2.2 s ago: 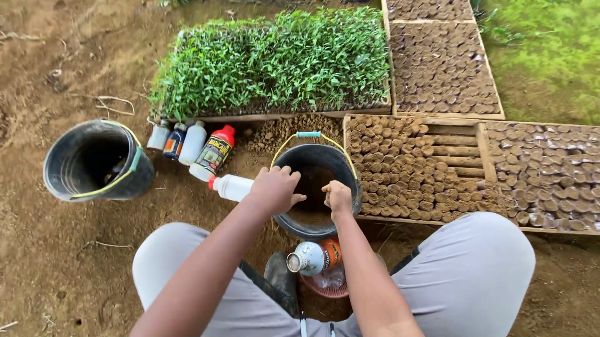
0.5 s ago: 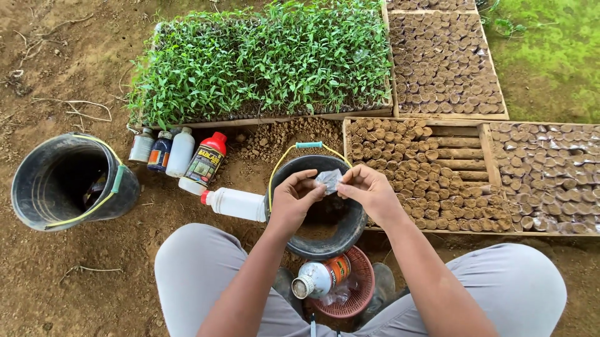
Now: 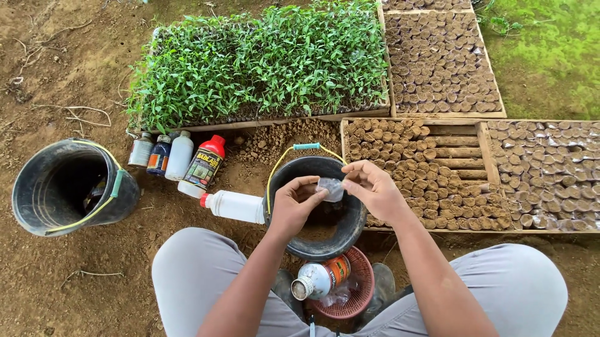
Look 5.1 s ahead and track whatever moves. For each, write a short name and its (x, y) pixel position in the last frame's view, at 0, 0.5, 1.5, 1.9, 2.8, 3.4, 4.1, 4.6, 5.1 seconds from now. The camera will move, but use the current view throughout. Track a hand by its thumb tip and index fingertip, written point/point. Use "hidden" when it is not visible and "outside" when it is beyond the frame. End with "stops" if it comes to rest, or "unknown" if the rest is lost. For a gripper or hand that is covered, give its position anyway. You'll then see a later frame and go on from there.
small clear plastic seedling bag: (331, 189) (328, 193) (341, 184) (342, 183) (338, 184) (333, 180) (294, 169) stops
left hand: (325, 195)/(319, 178) (328, 195)/(322, 172) (344, 209)/(338, 193) (346, 213)/(337, 189) (344, 211)/(337, 193) (345, 217)/(336, 192) (306, 199)/(299, 178) (297, 201)/(299, 180) (298, 201)/(296, 182)
right hand: (345, 184)/(344, 170) (335, 194)/(332, 193) (344, 179)/(348, 162) (345, 176)/(347, 163) (343, 175)/(344, 163) (342, 175)/(345, 164) (321, 198)/(317, 190) (299, 208)/(301, 206) (301, 234)/(301, 232)

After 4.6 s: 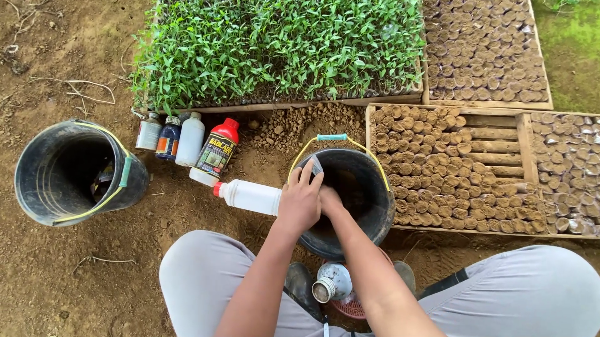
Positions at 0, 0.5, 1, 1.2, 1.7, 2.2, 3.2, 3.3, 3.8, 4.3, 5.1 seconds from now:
small clear plastic seedling bag: (313, 166) (312, 167) (314, 172) (313, 174) (314, 175) (315, 176) (330, 190) (334, 190) (335, 192) (329, 190) (324, 192)
left hand: (316, 197)/(319, 175) (316, 197)/(316, 176) (320, 202)/(316, 181) (319, 203)/(315, 182) (319, 205)/(316, 183) (321, 208)/(317, 185) (326, 219)/(329, 198) (329, 221)/(331, 201) (331, 224)/(333, 205) (326, 222)/(327, 201) (322, 219)/(322, 195)
right hand: (314, 199)/(316, 197) (315, 227)/(315, 224) (339, 209)/(335, 202) (342, 223)/(338, 223) (310, 227)/(327, 237) (320, 211)/(323, 201) (370, 167)/(353, 180) (378, 167)/(356, 181) (371, 166)/(352, 184) (363, 169)/(327, 184) (323, 195)/(322, 203)

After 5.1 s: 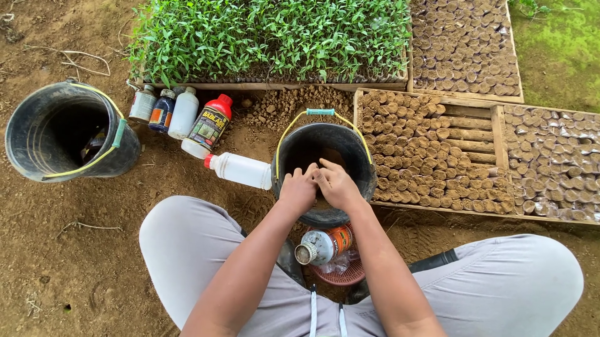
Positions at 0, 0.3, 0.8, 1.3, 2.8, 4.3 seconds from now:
small clear plastic seedling bag: (315, 174) (315, 170) (309, 169) (312, 171) (334, 166) (323, 168)
left hand: (312, 199)/(313, 177) (311, 197)/(310, 176) (309, 200)/(310, 175) (310, 199)/(312, 177) (336, 191)/(341, 164) (331, 178)/(327, 157)
right hand: (314, 170)/(313, 181) (329, 160)/(314, 169) (305, 205)/(311, 201) (326, 177)/(322, 171) (343, 163)/(340, 155) (324, 180)/(321, 165)

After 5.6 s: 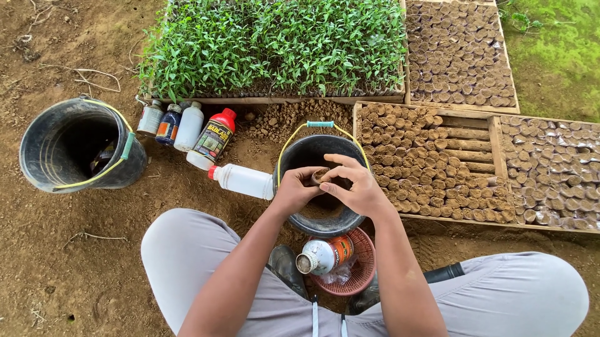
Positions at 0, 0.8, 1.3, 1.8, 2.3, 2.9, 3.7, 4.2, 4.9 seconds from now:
left hand: (326, 189)/(324, 169) (327, 189)/(324, 169) (327, 190)/(324, 169) (327, 190)/(324, 169) (327, 190)/(323, 171) (323, 188)/(320, 168) (324, 179)/(318, 158) (327, 183)/(322, 160) (327, 185)/(323, 164)
right hand: (322, 184)/(322, 180) (321, 190)/(324, 179) (318, 192)/(323, 182) (318, 193)/(317, 179) (312, 194)/(311, 178) (336, 166)/(329, 161) (312, 199)/(315, 191) (318, 218)/(318, 216) (371, 153)/(355, 167)

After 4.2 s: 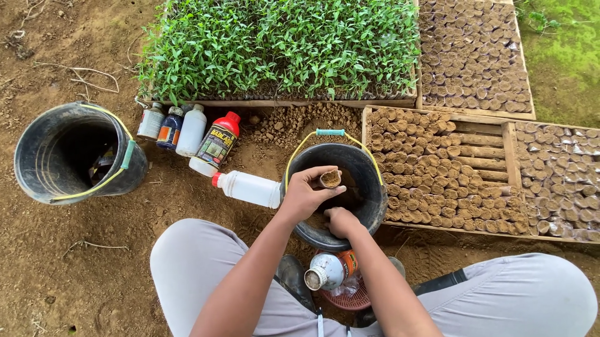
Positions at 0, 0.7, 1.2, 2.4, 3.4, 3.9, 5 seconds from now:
left hand: (341, 193)/(335, 169) (340, 195)/(336, 172) (345, 201)/(339, 176) (348, 201)/(344, 179) (334, 175)/(338, 172) (338, 185)/(338, 178) (338, 183)/(338, 178)
right hand: (327, 224)/(326, 221) (384, 160)/(367, 175) (389, 140)/(365, 158) (389, 142)/(366, 165) (402, 152)/(385, 173) (348, 182)/(343, 200) (359, 177)/(349, 190)

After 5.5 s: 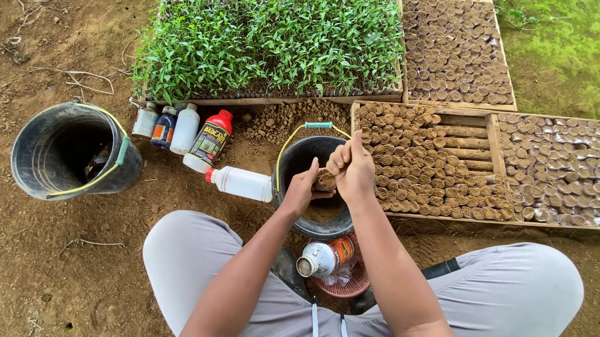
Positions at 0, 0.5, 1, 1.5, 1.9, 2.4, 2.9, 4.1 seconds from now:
left hand: (315, 162)/(329, 170) (330, 178)/(330, 173) (330, 180)/(327, 172) (326, 174)/(327, 175) (323, 170)/(328, 174) (328, 178)/(328, 174) (323, 174)/(323, 163) (317, 173)/(311, 160)
right hand: (365, 131)/(349, 158) (387, 134)/(373, 163) (325, 196)/(326, 200) (326, 211)/(321, 210) (322, 214)/(322, 214) (322, 217)/(318, 217) (326, 195)/(321, 194) (344, 170)/(318, 161)

